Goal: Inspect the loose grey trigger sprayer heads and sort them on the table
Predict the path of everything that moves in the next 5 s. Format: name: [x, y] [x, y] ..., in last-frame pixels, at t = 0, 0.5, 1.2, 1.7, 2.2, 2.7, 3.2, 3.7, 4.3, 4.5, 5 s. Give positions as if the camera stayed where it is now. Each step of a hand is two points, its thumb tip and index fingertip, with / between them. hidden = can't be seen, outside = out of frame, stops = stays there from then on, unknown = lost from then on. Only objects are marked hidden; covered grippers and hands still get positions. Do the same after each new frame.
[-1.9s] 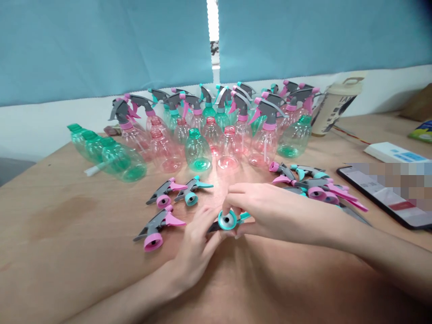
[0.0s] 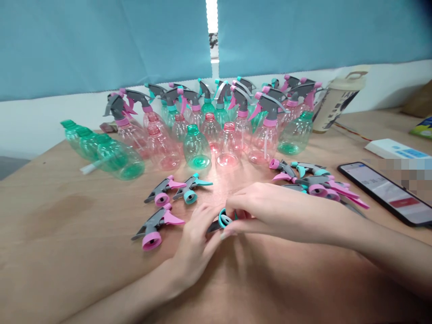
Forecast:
grey sprayer head with teal collar and trigger: [223, 221] [225, 219] [223, 218] [225, 218] [226, 222] [225, 222] [228, 225] [228, 227] stops
left hand: [227, 225]/[233, 218] [230, 225]/[234, 219] [231, 225]/[232, 217] [232, 226]/[232, 219] [235, 232]/[235, 222] [234, 229]/[234, 218] [235, 234]/[236, 232] [235, 233]/[235, 239] [234, 234]/[236, 227] [236, 235]/[237, 227] [239, 237]/[239, 230]
right hand: [228, 232]/[239, 227] [234, 204]/[241, 213] [236, 215]/[236, 225] [238, 209]/[235, 213] [243, 218]/[217, 204] [242, 220]/[210, 190] [244, 220]/[211, 195] [244, 222]/[209, 198] [248, 225]/[212, 209] [244, 225]/[213, 205] [240, 226]/[227, 218]

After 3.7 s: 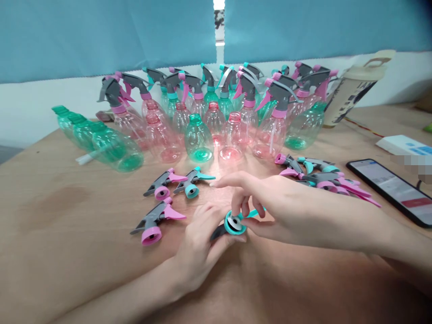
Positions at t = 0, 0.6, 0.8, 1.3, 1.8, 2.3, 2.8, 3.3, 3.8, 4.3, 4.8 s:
grey sprayer head with teal collar and trigger: [233, 225] [233, 227] [233, 227] [234, 227] [231, 226] [227, 220] [231, 222] [227, 213] [231, 213] [260, 166] [288, 179]
left hand: [240, 231]/[239, 236] [240, 232]/[240, 224] [241, 233]/[241, 225] [245, 235]/[244, 228] [240, 231]/[241, 221] [235, 224]/[236, 223] [236, 225]/[235, 232] [239, 222]/[234, 203] [240, 226]/[245, 214] [292, 181]/[289, 168] [321, 197]/[319, 170]
right hand: [251, 220]/[214, 193] [256, 224]/[217, 205] [251, 223]/[217, 201] [246, 224]/[233, 216] [245, 222]/[235, 221] [239, 217]/[239, 219] [245, 216]/[238, 221] [247, 213]/[227, 215] [262, 226]/[254, 229] [338, 314]/[317, 316] [365, 290]/[357, 301]

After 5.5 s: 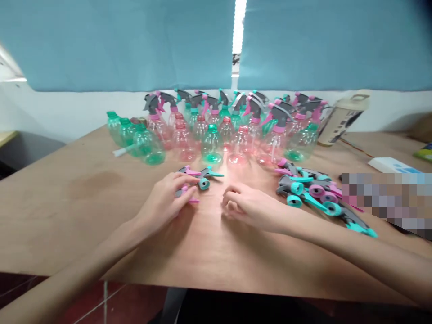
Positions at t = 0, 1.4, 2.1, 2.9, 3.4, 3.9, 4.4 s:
grey sprayer head with pink collar and trigger: [184, 193] [234, 193] [238, 195] [239, 198] stops
left hand: [196, 187]/[200, 184] [239, 198]/[235, 188] [239, 204]/[240, 193] [243, 205]/[246, 192] [242, 206]/[247, 192] [242, 206]/[247, 191] [244, 208]/[248, 193]
right hand: [229, 210]/[227, 212] [245, 194]/[246, 198] [243, 198]/[244, 204] [248, 199]/[254, 209] [251, 210]/[262, 215] [250, 207]/[256, 213] [251, 206]/[255, 212]

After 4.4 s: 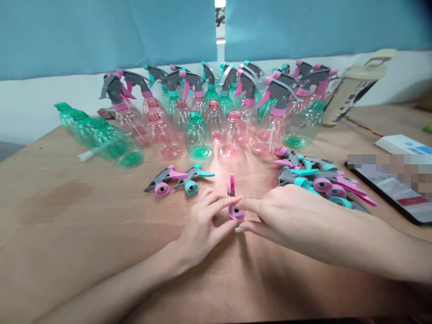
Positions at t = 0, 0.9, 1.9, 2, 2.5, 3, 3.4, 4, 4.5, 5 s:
left hand: [240, 220]/[243, 201] [239, 217]/[240, 213] [238, 220]/[239, 223] [239, 221]/[239, 225] [233, 215]/[238, 212] [233, 215]/[236, 214] [231, 216]/[236, 214] [231, 216]/[237, 209] [229, 214]/[238, 199] [231, 217]/[238, 216]
right hand: [248, 220]/[253, 226] [251, 214]/[228, 215] [254, 217]/[240, 220] [254, 218]/[240, 220] [243, 220]/[240, 217] [247, 212]/[245, 215] [240, 223]/[232, 212] [240, 224]/[234, 214] [245, 222]/[250, 220] [240, 221]/[238, 223]

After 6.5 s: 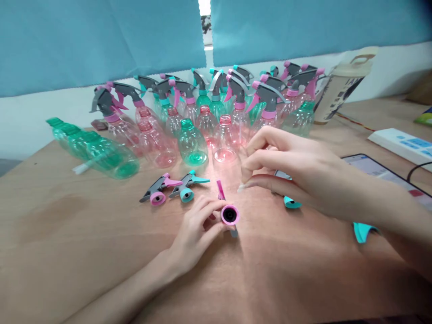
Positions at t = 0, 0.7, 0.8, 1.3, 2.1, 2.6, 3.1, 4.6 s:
left hand: [227, 221]/[232, 210] [231, 227]/[233, 219] [231, 226]/[232, 219] [230, 227]/[232, 223] [229, 227]/[233, 223] [229, 226]/[235, 218] [231, 229]/[237, 218] [226, 219]/[231, 217]
right hand: [252, 178]/[248, 185] [232, 218]/[224, 205] [230, 220]/[226, 214] [225, 215]/[218, 217] [230, 215]/[231, 220] [244, 212]/[244, 218] [242, 219]/[230, 213] [234, 213]/[232, 215]

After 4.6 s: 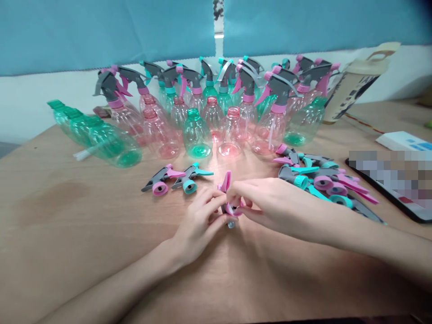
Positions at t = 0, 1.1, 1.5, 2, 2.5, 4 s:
grey sprayer head with teal collar and trigger: [294, 176] [294, 176] [290, 176] [285, 175] [285, 187] [286, 179]
grey sprayer head with pink collar and trigger: [230, 205] [316, 176] [335, 175] hidden hidden hidden
grey sprayer head with pink collar and trigger: [161, 178] [161, 178] [161, 178] [161, 178] [161, 178] [232, 219]
left hand: [230, 211]/[235, 210] [312, 191]/[332, 171] [316, 187]/[336, 175] [250, 193]/[254, 182] [198, 203]/[204, 192] [241, 230]/[242, 216]
right hand: [240, 206]/[237, 207] [404, 232]/[387, 211] [425, 227]/[406, 215] [300, 194]/[293, 163] [289, 210]/[289, 175] [252, 216]/[247, 218]

